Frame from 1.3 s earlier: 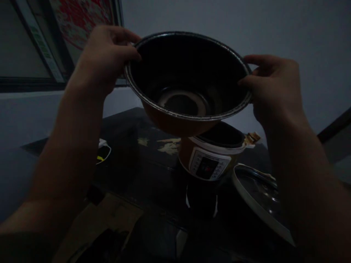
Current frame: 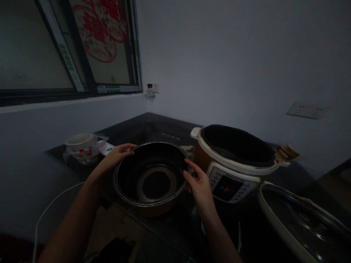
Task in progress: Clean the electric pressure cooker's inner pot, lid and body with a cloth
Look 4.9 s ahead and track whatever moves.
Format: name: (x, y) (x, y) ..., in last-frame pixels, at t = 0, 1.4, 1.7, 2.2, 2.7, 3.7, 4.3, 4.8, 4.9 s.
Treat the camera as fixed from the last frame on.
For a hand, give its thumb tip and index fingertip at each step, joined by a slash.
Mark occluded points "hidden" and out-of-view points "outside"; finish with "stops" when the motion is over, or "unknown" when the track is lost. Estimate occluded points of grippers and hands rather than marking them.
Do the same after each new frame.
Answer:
black inner pot with copper exterior: (152, 178) (153, 177) (153, 177) (154, 176) (157, 192) (173, 194) (178, 199) (177, 194) (176, 195)
dark cloth with pale edging: (227, 228) (227, 228) (225, 230) (227, 228) hidden (237, 258) (170, 261) (155, 247) (165, 256)
left hand: (137, 153)/(137, 148) (137, 176)/(135, 162) (136, 178)/(135, 162) (135, 183)/(134, 162) (130, 211)/(112, 182) (144, 211)/(129, 184) (149, 207)/(137, 185) (144, 200)/(132, 183) (144, 201)/(133, 184)
right hand: (183, 169)/(184, 160) (239, 229)/(237, 217) (226, 226)/(233, 218) (228, 224)/(230, 225) unknown

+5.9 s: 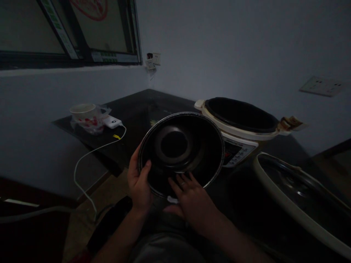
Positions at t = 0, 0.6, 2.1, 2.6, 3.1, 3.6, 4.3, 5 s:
dark cloth with pale edging: (173, 186) (164, 180) (155, 150) (190, 171) (149, 164) (149, 169) (170, 182) (160, 133)
left hand: (151, 159)/(142, 144) (152, 158)/(143, 143) (152, 156)/(143, 142) (151, 155)/(143, 142) (129, 156)/(143, 142) (124, 157)/(143, 141) (139, 157)/(143, 140) (156, 171)/(144, 144)
right hand: (164, 210)/(169, 179) (160, 179)/(158, 173) (148, 149)/(145, 138) (190, 175)/(186, 168) (147, 162)/(143, 151) (142, 183)/(147, 161) (164, 194)/(163, 176) (160, 127)/(161, 114)

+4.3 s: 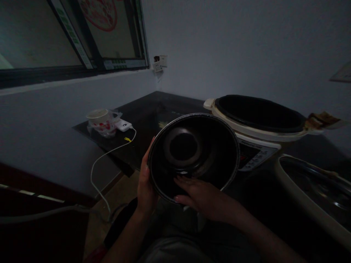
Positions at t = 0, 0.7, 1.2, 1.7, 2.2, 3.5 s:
dark cloth with pale edging: (180, 186) (168, 136) (152, 159) (190, 120) (159, 154) (161, 161)
left hand: (149, 161)/(152, 144) (166, 176)/(153, 147) (171, 178)/(157, 151) (169, 174)/(153, 143) (168, 176)/(155, 146) (160, 171)/(154, 148)
right hand: (174, 200)/(173, 179) (169, 130)/(170, 116) (148, 168)/(156, 144) (194, 113)/(192, 108) (161, 138)/(155, 132) (160, 150)/(153, 144)

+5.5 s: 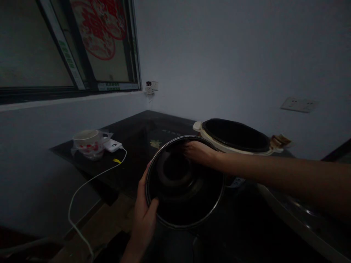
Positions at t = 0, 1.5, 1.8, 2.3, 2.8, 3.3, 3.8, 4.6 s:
dark cloth with pale edging: (184, 150) (183, 203) (166, 205) (204, 174) (195, 146) (200, 181) (189, 196) (156, 199)
left hand: (157, 191)/(150, 167) (157, 193)/(149, 169) (157, 192)/(149, 168) (158, 194)/(149, 170) (156, 194)/(148, 170) (156, 193)/(148, 169) (157, 189)/(148, 169) (150, 193)/(148, 172)
right hand: (192, 154)/(188, 154) (186, 216)/(177, 204) (169, 213)/(159, 198) (207, 184)/(198, 177) (204, 153)/(184, 157) (206, 200)/(196, 192) (192, 206)/(184, 198) (154, 193)/(144, 184)

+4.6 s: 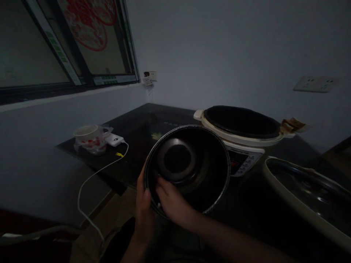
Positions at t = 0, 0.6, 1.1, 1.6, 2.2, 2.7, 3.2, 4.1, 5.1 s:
dark cloth with pale edging: (156, 190) (202, 145) (189, 144) (199, 147) (207, 149) (193, 140) (190, 183) hidden (180, 148)
left hand: (148, 185)/(146, 164) (160, 189)/(147, 170) (160, 188)/(147, 168) (157, 189)/(146, 167) (156, 183)/(147, 162) stops
right hand: (154, 184)/(144, 176) (205, 136)/(195, 122) (196, 133)/(185, 121) unknown

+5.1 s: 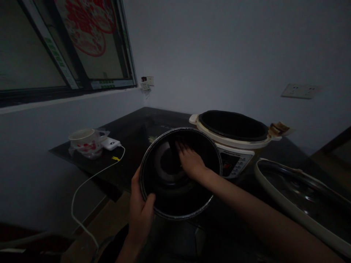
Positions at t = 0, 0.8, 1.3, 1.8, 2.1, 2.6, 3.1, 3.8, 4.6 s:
dark cloth with pale edging: (176, 151) (164, 158) (159, 166) (187, 180) (199, 163) (171, 150) (171, 156) (166, 167) (165, 181)
right hand: (184, 155)/(176, 143) (169, 169)/(157, 161) (165, 180)/(152, 172) (198, 188)/(182, 189) (197, 171)/(193, 169) (175, 159)/(162, 146) (169, 170)/(163, 149) (163, 186)/(156, 166) (154, 185)/(160, 172)

